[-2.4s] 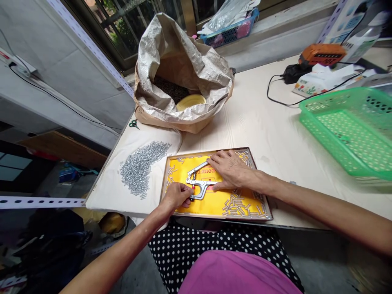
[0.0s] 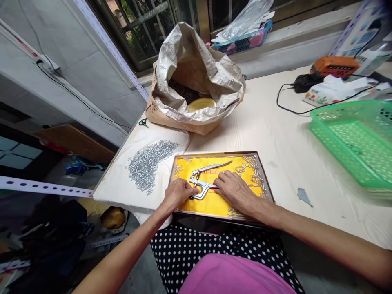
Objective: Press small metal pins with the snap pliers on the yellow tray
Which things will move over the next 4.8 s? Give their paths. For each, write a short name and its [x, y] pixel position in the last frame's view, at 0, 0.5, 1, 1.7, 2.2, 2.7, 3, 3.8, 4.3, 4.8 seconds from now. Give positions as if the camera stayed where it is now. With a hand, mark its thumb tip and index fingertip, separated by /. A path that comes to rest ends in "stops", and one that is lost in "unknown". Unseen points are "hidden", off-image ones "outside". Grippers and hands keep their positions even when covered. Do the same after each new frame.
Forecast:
small metal pin: hidden hidden hidden hidden [180, 168] [196, 188] [196, 192] [195, 193] [196, 196] [196, 198]
left hand: [197, 190]/[190, 196] [183, 188]/[184, 193] [164, 162]/[166, 163] [166, 159]/[168, 161] [178, 168]/[178, 170] [198, 187]/[194, 192] [196, 189]/[194, 195] [199, 195]/[194, 198] stops

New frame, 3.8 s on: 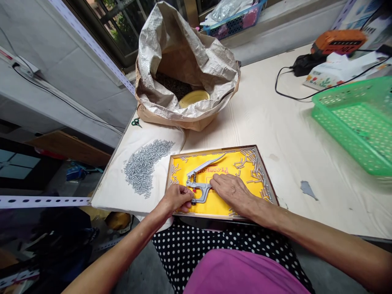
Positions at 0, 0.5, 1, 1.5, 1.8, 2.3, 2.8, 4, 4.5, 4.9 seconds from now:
silver snap pliers: [204, 185] [204, 187] [204, 187] [205, 187] [205, 187] [214, 188] [206, 189] [217, 173] [212, 183] [208, 186]
left hand: [198, 196]/[192, 199] [199, 197]/[194, 200] [199, 197]/[194, 201] [197, 199]/[194, 203] [200, 195]/[196, 185] [214, 190]/[213, 182] [199, 185]/[199, 179] [186, 187]/[186, 190] [170, 175]/[172, 174] [152, 163]/[153, 165]
right hand: [218, 187]/[216, 191] [219, 189]/[216, 192] [216, 190]/[215, 188] [215, 191]/[210, 167] [216, 190]/[214, 174] [218, 186]/[219, 184] [213, 188]/[215, 174] [226, 179]/[233, 181] [216, 190]/[225, 189] [214, 191]/[220, 190]

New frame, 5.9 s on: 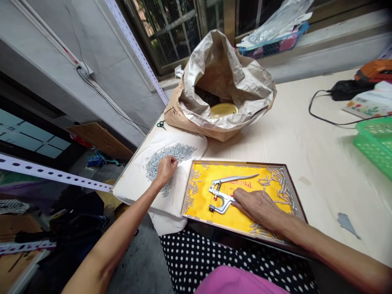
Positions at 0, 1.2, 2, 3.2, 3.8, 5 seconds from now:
small metal pin: [178, 163] [214, 203] [215, 207] hidden hidden hidden
left hand: [177, 164]/[178, 166] [217, 204]/[213, 206] [222, 209]/[213, 211] [236, 202]/[238, 191] [217, 196]/[216, 192] [172, 162]/[173, 163]
right hand: [233, 202]/[238, 202] [238, 203]/[236, 205] [233, 206]/[236, 201] [239, 199]/[239, 192] [240, 209]/[239, 193] [240, 202]/[244, 203]

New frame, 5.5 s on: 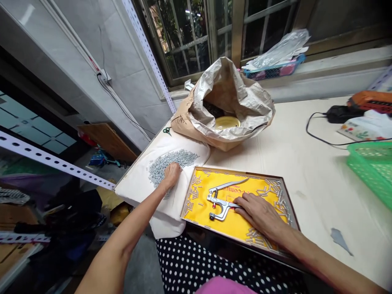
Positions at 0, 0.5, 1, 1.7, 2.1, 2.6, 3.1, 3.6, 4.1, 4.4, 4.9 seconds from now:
silver snap pliers: [225, 203] [227, 203] [225, 201] [225, 203] [225, 203] [224, 204] [224, 204] [233, 205] [232, 201] [223, 199] [228, 196]
small metal pin: hidden [187, 170] [211, 203] [213, 210] [214, 211] [214, 214] [213, 214] [212, 209] [212, 203] [212, 200] hidden
left hand: [180, 169]/[180, 170] [187, 171]/[187, 174] [215, 203]/[210, 206] [216, 208]/[211, 212] [217, 212]/[211, 216] [218, 214]/[212, 217] [214, 213]/[212, 219] [234, 208]/[236, 190] [232, 202]/[232, 194] [212, 197]/[206, 202] [205, 205]/[204, 210]
right hand: [236, 207]/[237, 206] [236, 206]/[238, 206] [237, 206]/[239, 209] [239, 207]/[237, 211] [239, 207]/[237, 211] [237, 210]/[237, 206] [237, 211]/[234, 186] [235, 208]/[237, 193] [235, 201]/[235, 196] [233, 206]/[236, 204] [239, 200]/[239, 206]

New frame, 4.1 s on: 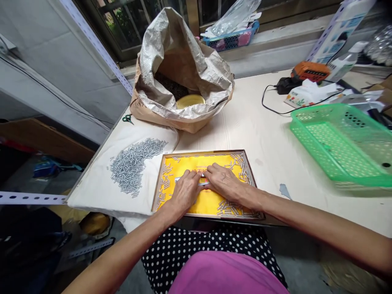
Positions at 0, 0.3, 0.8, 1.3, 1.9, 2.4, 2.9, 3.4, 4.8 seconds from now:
silver snap pliers: [203, 183] [194, 184] [198, 180] [202, 185] [188, 186] [200, 184] [201, 187] stops
small metal pin: hidden hidden hidden hidden hidden [162, 170] [189, 195] [191, 197] [191, 201]
left hand: [202, 184]/[202, 177] [182, 185]/[177, 192] [177, 194]/[176, 199] [144, 162]/[146, 164] [145, 161]/[150, 164] [161, 170]/[161, 172] [191, 194]/[187, 198] [194, 196]/[190, 201] [193, 203]/[187, 206]
right hand: [205, 183]/[205, 178] [203, 188]/[206, 186] [207, 181]/[209, 186] [209, 187]/[211, 190] [208, 164]/[201, 143] [206, 186]/[206, 181] [212, 189]/[212, 192] [214, 186]/[214, 191] [214, 190]/[213, 194]

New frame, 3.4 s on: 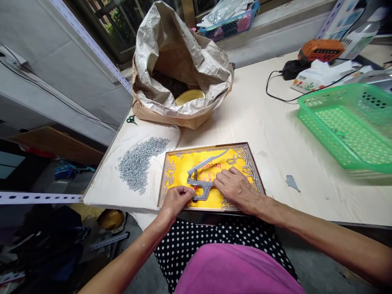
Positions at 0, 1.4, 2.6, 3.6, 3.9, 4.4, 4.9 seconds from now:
silver snap pliers: [206, 183] [205, 184] [207, 185] [206, 174] [204, 176] [203, 177] [204, 181]
small metal pin: [195, 192] [195, 196] [196, 198] [193, 187] [192, 184] hidden hidden
left hand: [198, 191]/[194, 196] [197, 198]/[192, 201] [198, 197]/[192, 201] [205, 173]/[203, 163] [189, 183]/[184, 192] [181, 181]/[180, 184] [148, 159]/[151, 159]
right hand: [217, 181]/[217, 185] [217, 184]/[217, 188] [220, 187]/[219, 172] [215, 174]/[212, 170] [211, 178]/[214, 178] [215, 177]/[214, 181] [214, 180]/[213, 184]

